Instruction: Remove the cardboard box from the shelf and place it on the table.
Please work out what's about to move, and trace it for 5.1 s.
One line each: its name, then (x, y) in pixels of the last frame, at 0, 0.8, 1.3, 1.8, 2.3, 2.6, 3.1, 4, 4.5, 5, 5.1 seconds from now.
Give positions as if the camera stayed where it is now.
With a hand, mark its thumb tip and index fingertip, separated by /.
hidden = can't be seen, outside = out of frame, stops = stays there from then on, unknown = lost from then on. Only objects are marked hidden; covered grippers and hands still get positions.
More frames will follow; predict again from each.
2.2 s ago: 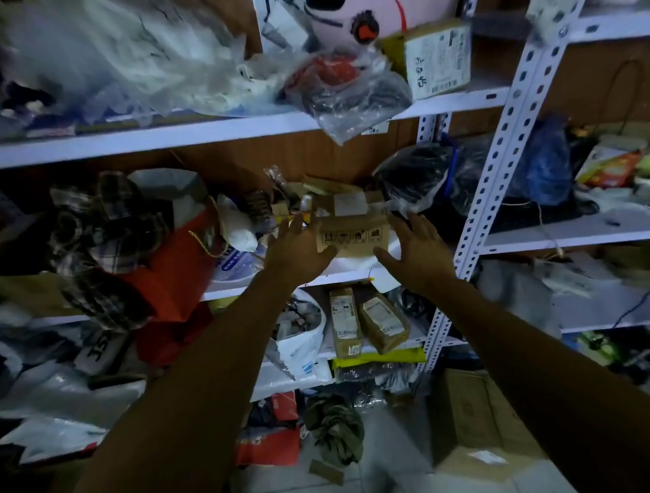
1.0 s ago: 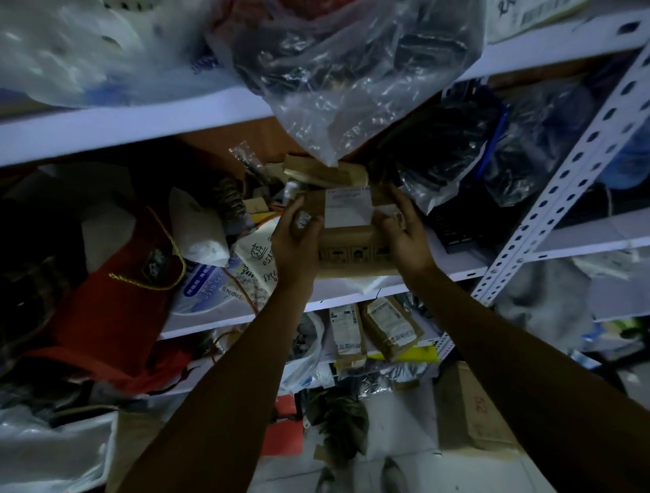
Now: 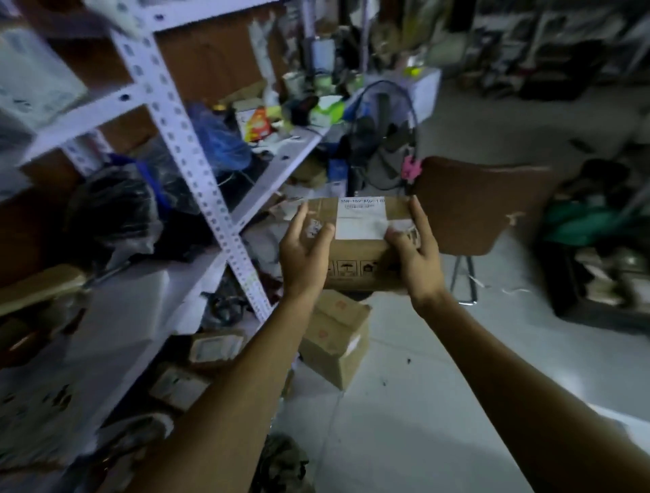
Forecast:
taped cardboard box with printed handling symbols: (361, 242) outside outside outside outside outside outside outside outside outside outside
left hand: (328, 224)/(306, 201) outside outside outside outside outside outside outside outside outside outside
right hand: (389, 227)/(411, 195) outside outside outside outside outside outside outside outside outside outside

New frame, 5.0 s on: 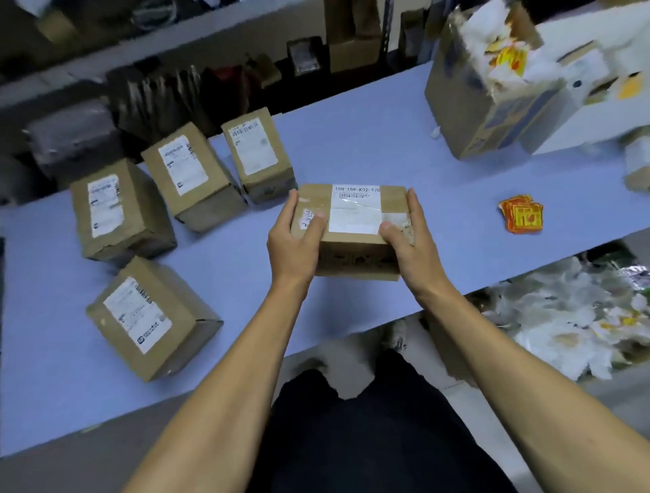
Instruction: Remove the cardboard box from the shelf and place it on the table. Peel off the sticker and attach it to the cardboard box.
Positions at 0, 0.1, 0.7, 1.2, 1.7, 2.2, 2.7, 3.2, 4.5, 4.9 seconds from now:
taped cardboard box with printed handling symbols: (353, 228) (341, 227) (293, 254) (297, 253) (297, 238) (290, 246) stops
yellow and red fragile sticker: (323, 199) (323, 199) (323, 199) (323, 199) (323, 199) (323, 199) (317, 201) (321, 198) (259, 205) (258, 205)
left hand: (319, 215)/(294, 191) (309, 215)/(283, 195) (269, 260)/(240, 245) (297, 284)/(264, 227) (289, 271)/(267, 218) (293, 219)/(275, 204) (293, 220)/(276, 210) (293, 219)/(277, 210) (264, 197)/(261, 193) (266, 197)/(262, 194)
right hand: (382, 226)/(407, 188) (369, 220)/(389, 184) (306, 253)/(313, 210) (323, 279)/(303, 215) (329, 250)/(298, 199) (335, 206)/(333, 196) (323, 208)/(323, 196) (319, 198)/(319, 193) (272, 196)/(271, 185) (272, 198)/(279, 185)

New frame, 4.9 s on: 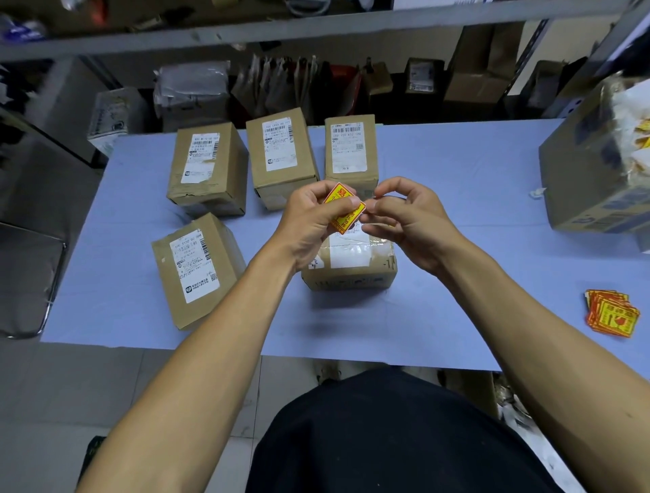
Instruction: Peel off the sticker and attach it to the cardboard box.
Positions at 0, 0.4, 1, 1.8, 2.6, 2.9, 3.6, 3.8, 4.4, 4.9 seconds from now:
yellow and red fragile sticker: (344, 207) (363, 206) (379, 214) (373, 227) (380, 218) (376, 220) (382, 257) (384, 255) (384, 251) (382, 250)
white sticker backing paper: hidden hidden (378, 212) (413, 273) stops
left hand: (357, 203)/(354, 199) (364, 200)/(352, 195) (369, 206)/(375, 209) (347, 221)/(350, 222) (356, 212)/(363, 219) (364, 224)/(362, 224) (363, 254)/(364, 263) (364, 252)/(366, 262) (365, 251)/(351, 247) (356, 261)/(350, 232)
right hand: (364, 206)/(376, 196) (377, 207)/(401, 193) (391, 210)/(405, 202) (423, 268)/(412, 267) (379, 215)/(381, 216) (382, 215)/(384, 216) (393, 251)/(392, 256) (394, 249)/(393, 255) (391, 247)/(396, 245) (373, 252)/(375, 242)

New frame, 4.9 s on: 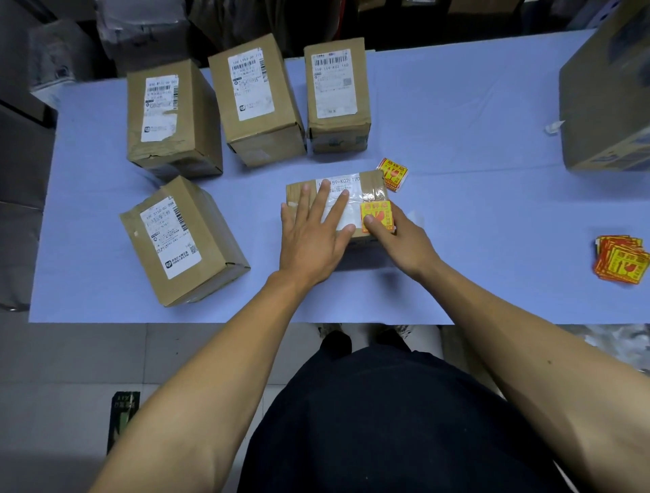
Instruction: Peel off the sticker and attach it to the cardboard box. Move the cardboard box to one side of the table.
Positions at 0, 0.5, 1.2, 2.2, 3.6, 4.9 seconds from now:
taped cardboard box with printed handling symbols: (338, 206) (339, 209) (448, 137) (475, 83) (480, 87) (480, 87)
yellow and red fragile sticker: (377, 217) (377, 215) (495, 154) (522, 79) hidden (522, 81)
cardboard box with long shipping label: (183, 240) (183, 240) (183, 240) (183, 240) (185, 241) (281, 214)
left hand: (348, 224)/(340, 191) (318, 203)/(315, 201) (423, 123)/(414, 121) (463, 59)/(444, 70) (178, 238)/(169, 209) (258, 205)/(232, 186)
right hand: (368, 213)/(369, 200) (366, 197)/(367, 184) (489, 131)/(483, 123) (518, 60)/(513, 61) (220, 230)/(228, 196) (291, 207)/(284, 197)

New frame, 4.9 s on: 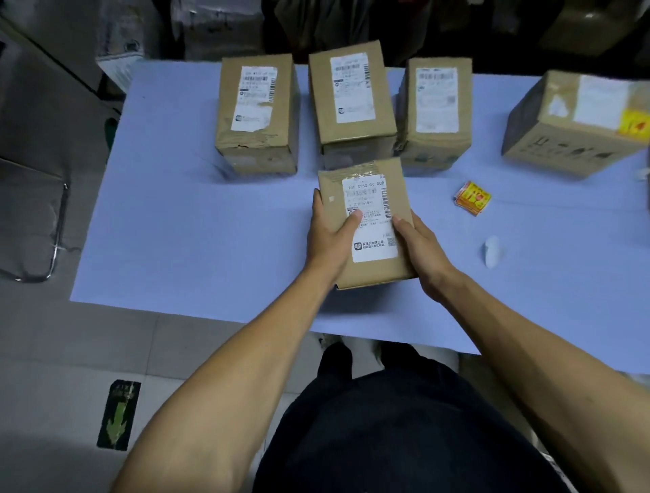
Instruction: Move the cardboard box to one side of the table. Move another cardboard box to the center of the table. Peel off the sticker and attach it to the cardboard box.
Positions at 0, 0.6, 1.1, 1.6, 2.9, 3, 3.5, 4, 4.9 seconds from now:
cardboard box with long shipping label: (367, 224) (417, 226) stops
yellow and red fragile sticker: (473, 198) (473, 198) (473, 198) (473, 196) (480, 205) (482, 200) (468, 181) (439, 177) (432, 179)
left hand: (359, 213)/(326, 188) (416, 213)/(380, 184) (451, 212)/(444, 176) (450, 211)/(445, 175) (453, 201)/(446, 176) (462, 188)/(455, 175) (465, 173)/(465, 173) (463, 172)/(463, 172) (454, 180)/(453, 177)
right hand: (393, 219)/(383, 208) (451, 220)/(444, 212) (485, 203)/(490, 189) (477, 201)/(483, 194) (473, 213)/(484, 221) (477, 204)/(476, 206) (481, 184)/(485, 182) (473, 171)/(471, 179) (469, 176)/(465, 187)

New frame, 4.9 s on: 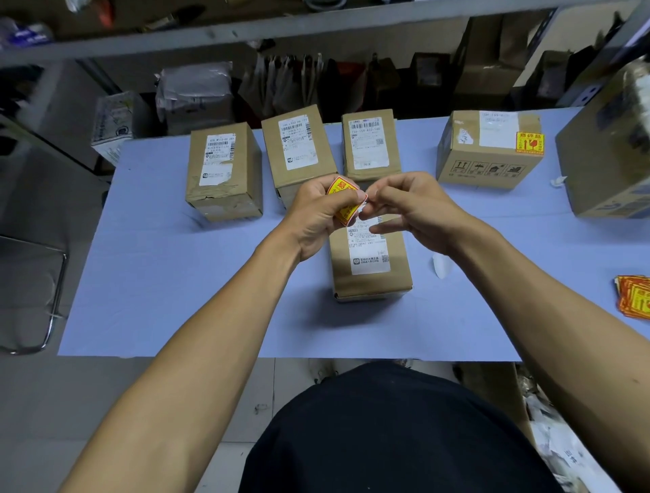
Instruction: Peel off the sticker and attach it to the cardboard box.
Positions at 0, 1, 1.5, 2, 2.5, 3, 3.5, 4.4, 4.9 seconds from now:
yellow and red fragile sticker: (346, 200) (371, 190) (380, 194) (377, 204) (371, 212) (382, 208) (395, 234) (397, 273) (397, 273)
white sticker backing paper: hidden (377, 194) (421, 217) (439, 259) hidden hidden hidden hidden hidden
left hand: (362, 199)/(359, 196) (372, 186)/(377, 190) (361, 189)/(366, 192) (357, 199)/(363, 204) (371, 205)/(377, 205) (370, 212)/(369, 214) (381, 234)/(379, 235) (381, 265)/(380, 272) (384, 262)/(366, 258)
right hand: (371, 194)/(365, 202) (378, 182)/(376, 190) (442, 214)/(435, 223) (443, 264)/(441, 264) (375, 203)/(375, 202) (389, 200)/(389, 196) (406, 232)/(404, 226) (407, 271)/(422, 270) (404, 268)/(418, 268)

